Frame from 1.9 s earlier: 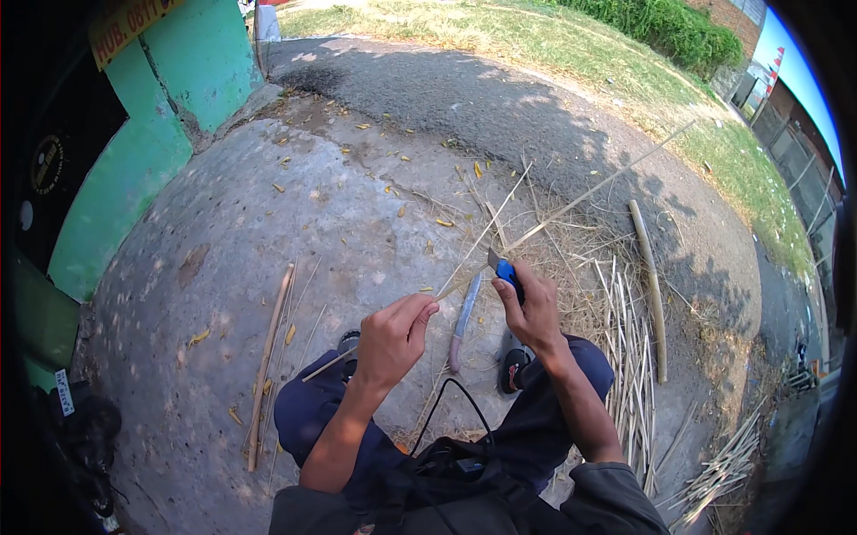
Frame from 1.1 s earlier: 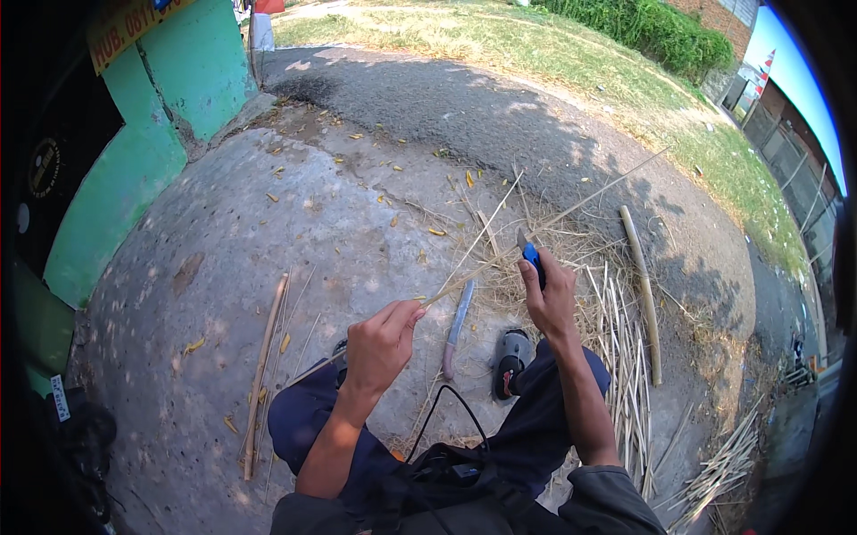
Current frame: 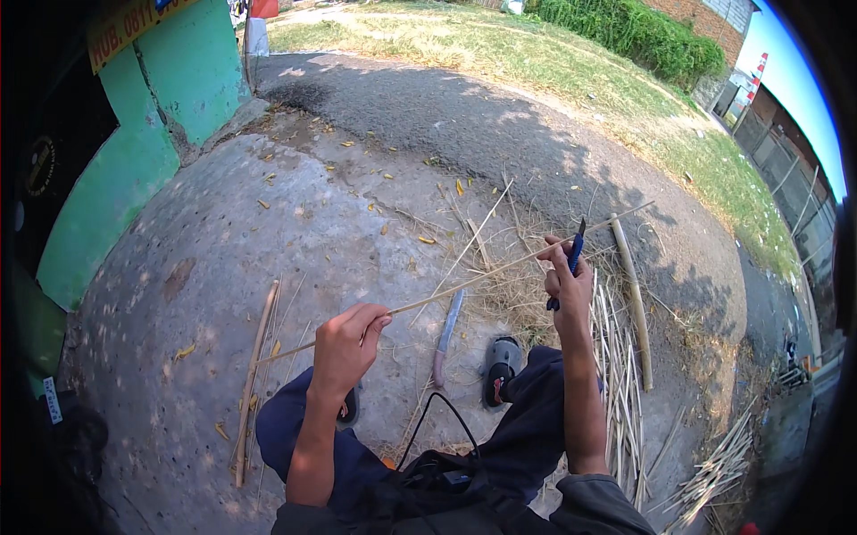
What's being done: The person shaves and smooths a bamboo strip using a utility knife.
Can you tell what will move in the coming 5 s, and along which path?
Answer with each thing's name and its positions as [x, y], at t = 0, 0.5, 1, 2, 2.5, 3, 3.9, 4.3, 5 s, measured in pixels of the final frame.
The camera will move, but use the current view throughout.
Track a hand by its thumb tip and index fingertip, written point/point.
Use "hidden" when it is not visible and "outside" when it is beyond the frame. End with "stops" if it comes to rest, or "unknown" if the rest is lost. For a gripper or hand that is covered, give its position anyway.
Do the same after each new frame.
thin bamboo strip: [435, 296] [435, 308] [417, 299] [422, 307] [420, 306] [422, 319] [421, 319] [415, 328] [392, 333]
blue utility knife: [572, 258] [524, 273] [517, 270] [542, 272] [459, 304] [446, 314] [472, 297] [525, 261] [587, 227]
left hand: [385, 316]/[383, 315] [434, 332]/[421, 300] [414, 309]/[414, 302] [413, 314]/[409, 305] [416, 312]/[415, 312] [416, 319]/[420, 328] [415, 324]/[417, 336] [404, 334]/[407, 344] [374, 346]/[375, 353]
right hand: [556, 247]/[549, 242] [495, 272]/[492, 267] [490, 268]/[485, 274] [505, 267]/[511, 253] [448, 313]/[460, 307] [437, 325]/[450, 316] [460, 308]/[474, 306] [506, 271]/[512, 277] [584, 221]/[570, 238]

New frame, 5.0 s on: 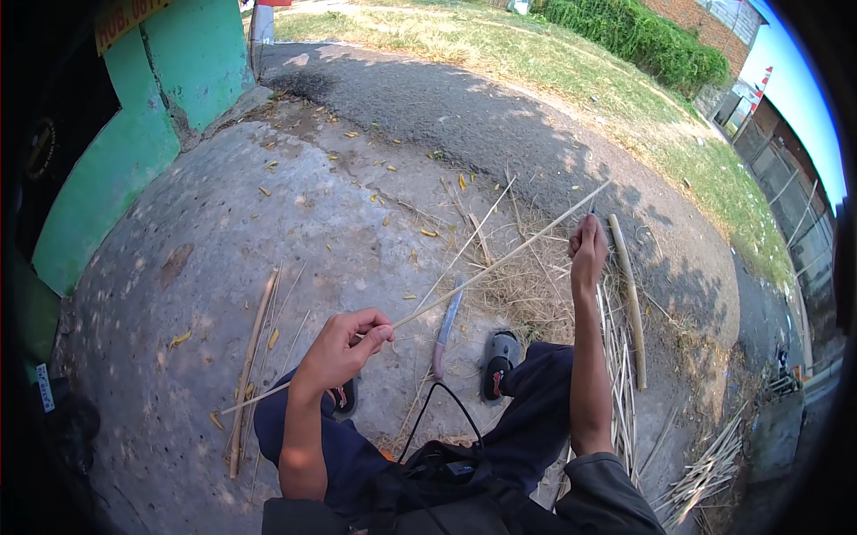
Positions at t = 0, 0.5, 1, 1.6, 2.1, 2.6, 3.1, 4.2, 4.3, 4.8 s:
thin bamboo strip: [404, 320] [408, 303] [426, 317] [421, 312] [413, 317] [411, 325] [413, 335] [440, 335] [441, 334] [429, 322]
blue utility knife: [592, 225] [595, 250] [560, 259] [467, 293] [481, 278] [474, 282] [529, 233] [535, 264] [534, 264] [489, 287]
left hand: [386, 333]/[386, 340] [372, 322]/[367, 316] [444, 320]/[433, 312] [431, 313]/[420, 332] [423, 321]/[411, 332] [429, 320]/[415, 327] [430, 332]/[417, 337] [451, 328]/[460, 337] [452, 328]/[460, 341] [435, 314]/[436, 333]
right hand: [589, 219]/[575, 234] [584, 235]/[578, 230] [542, 248]/[532, 237] [459, 302]/[470, 299] [474, 283]/[488, 287] [465, 290]/[482, 293] [530, 235]/[533, 248] [511, 259]/[504, 264] [512, 259]/[505, 266] [481, 295]/[483, 291]

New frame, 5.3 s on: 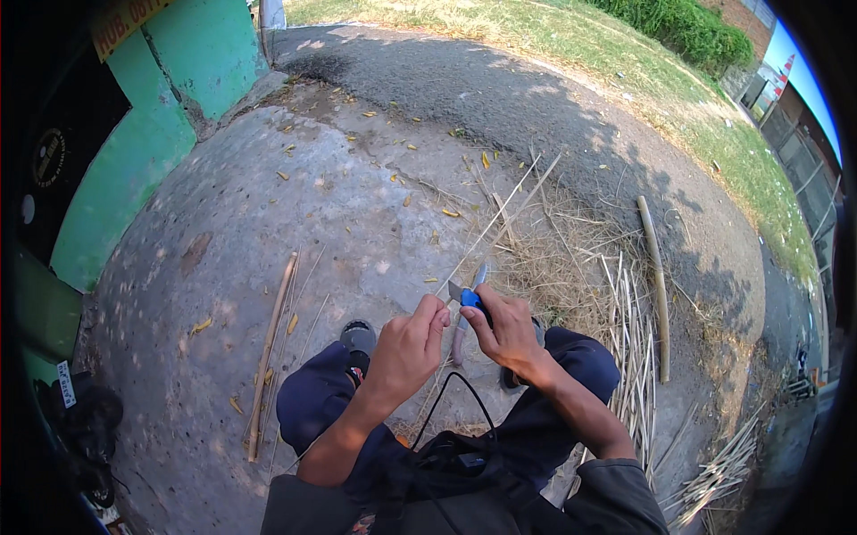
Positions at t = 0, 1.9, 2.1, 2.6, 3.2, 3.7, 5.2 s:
thin bamboo strip: [431, 318] [436, 317] [434, 321] [438, 341] [421, 323] [419, 333] [411, 271]
blue utility knife: [470, 300] [611, 244] [616, 243] [614, 244] [572, 244] [477, 301] [582, 241]
left hand: [442, 313]/[440, 319] [437, 322]/[439, 329] [438, 319]/[440, 326] [455, 342]/[454, 349] [442, 318]/[441, 321] [442, 320]/[440, 333] [448, 272]/[443, 267]
right hand: [460, 310]/[478, 306] [584, 227]/[582, 220] [588, 228]/[587, 225] [599, 226]/[593, 230] [559, 235]/[543, 235] [470, 310]/[486, 305] [552, 243]/[552, 244]

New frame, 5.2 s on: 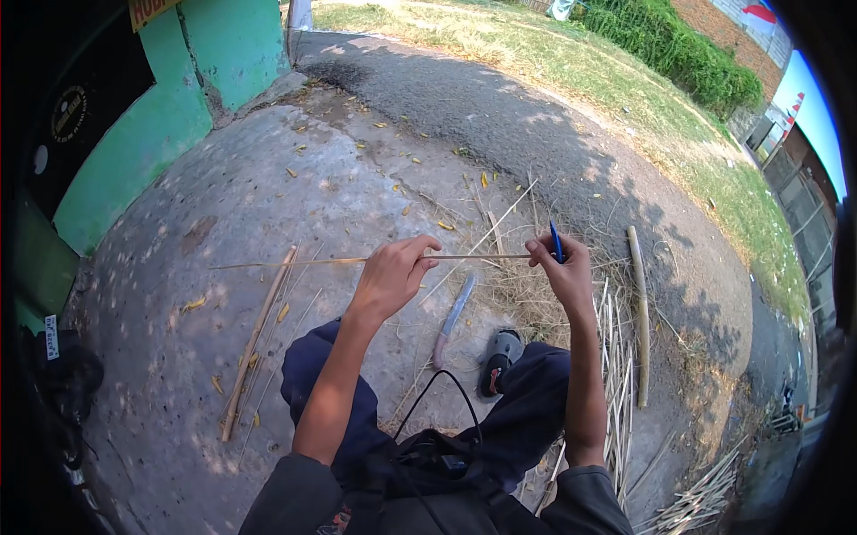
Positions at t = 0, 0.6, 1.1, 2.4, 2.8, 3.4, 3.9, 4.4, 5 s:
thin bamboo strip: [402, 258] [391, 270] [378, 284] [392, 305] [381, 299] [387, 298] [384, 304] stops
blue utility knife: [557, 246] [555, 262] [559, 253] [571, 231] [485, 263] [447, 288] [533, 243] [440, 286] [453, 281]
left hand: [434, 262]/[431, 257] [416, 268]/[415, 262] [412, 282]/[409, 275] [414, 289]/[412, 293] [413, 279]/[410, 279] [414, 283]/[409, 285] [412, 290]/[408, 294] stops
right hand: [529, 245]/[530, 248] [519, 265]/[521, 259] [518, 262]/[527, 249] [558, 226]/[555, 251] [488, 264]/[490, 265] [439, 295]/[456, 295] [526, 244]/[527, 257] [435, 294]/[449, 294] [450, 286]/[463, 288]

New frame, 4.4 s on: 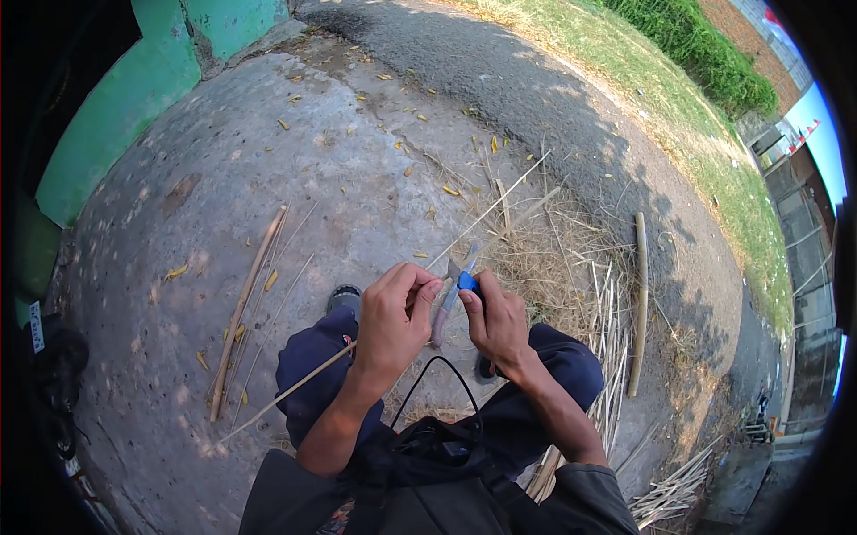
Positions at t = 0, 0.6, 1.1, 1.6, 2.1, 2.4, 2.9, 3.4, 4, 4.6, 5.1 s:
thin bamboo strip: [407, 305] [406, 311] [403, 321] [390, 321] [399, 305] [405, 302] [400, 284] [404, 283] [400, 306] [391, 321] [387, 327]
blue utility knife: [467, 282] [482, 276] [500, 255] [581, 244] [592, 258] [606, 260] [624, 268] [627, 265] [584, 264] [484, 283] [508, 273]
left hand: [437, 281]/[431, 287] [440, 285]/[436, 291] [442, 287]/[436, 296] [444, 294]/[439, 295] [438, 284]/[436, 284] [456, 285]/[453, 282] [432, 281]/[429, 278] [430, 279]/[430, 275] [448, 298]/[451, 287] [443, 288]/[443, 291] [441, 296]/[438, 300]
right hand: [462, 292]/[476, 292] [479, 283]/[493, 285] [504, 257]/[512, 264] [574, 231]/[557, 228] [567, 250]/[561, 246] [583, 251]/[577, 250] [607, 253]/[605, 242] [604, 251]/[601, 247] [556, 255]/[558, 246] [471, 291]/[488, 291] [505, 271]/[515, 276]

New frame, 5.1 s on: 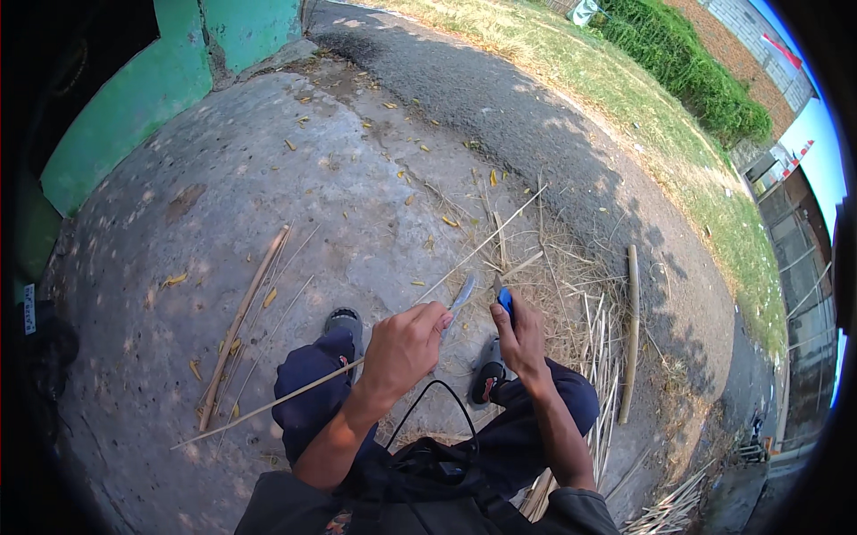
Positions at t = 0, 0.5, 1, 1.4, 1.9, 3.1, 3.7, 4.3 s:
thin bamboo strip: [391, 345] [394, 344] [395, 329] [411, 329] [416, 332] [418, 342] [413, 338] [404, 331]
blue utility knife: [505, 300] [574, 282] [592, 283] [493, 305] [478, 308] [549, 263] [528, 280] [588, 283]
right hand: [502, 297]/[511, 303] [574, 262]/[554, 272] [575, 269]/[567, 270] [489, 310]/[497, 315] [472, 314]/[485, 318] [549, 266]/[547, 280] [526, 283]/[530, 291] [603, 264]/[578, 266]

